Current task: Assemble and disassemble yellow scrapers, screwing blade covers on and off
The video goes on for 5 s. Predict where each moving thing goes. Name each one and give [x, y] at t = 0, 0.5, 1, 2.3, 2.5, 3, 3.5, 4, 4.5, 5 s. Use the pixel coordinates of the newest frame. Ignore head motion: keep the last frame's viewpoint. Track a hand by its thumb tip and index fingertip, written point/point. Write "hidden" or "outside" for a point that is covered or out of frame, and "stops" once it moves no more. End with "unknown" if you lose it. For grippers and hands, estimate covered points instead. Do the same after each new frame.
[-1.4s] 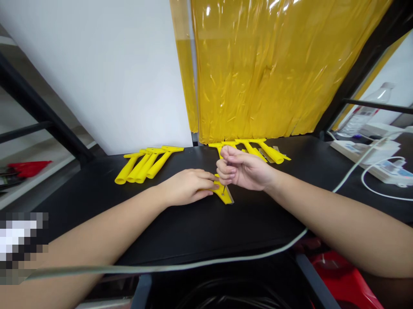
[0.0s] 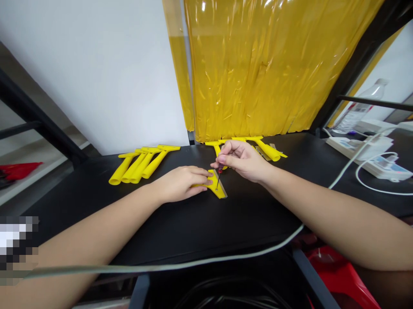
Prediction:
small red-handled screwdriver: [221, 168] [220, 168] [219, 173] [225, 166] [220, 172] [220, 172] [219, 173] [219, 172] [219, 172] [225, 158]
right hand: [218, 160]/[223, 157] [218, 159]/[221, 158] [217, 160]/[216, 159] [218, 143]/[218, 162] [217, 148]/[222, 161] [217, 151]/[220, 161] [217, 153]/[223, 159] [217, 148]/[217, 162] [218, 149]/[221, 161] [225, 138]/[219, 151]

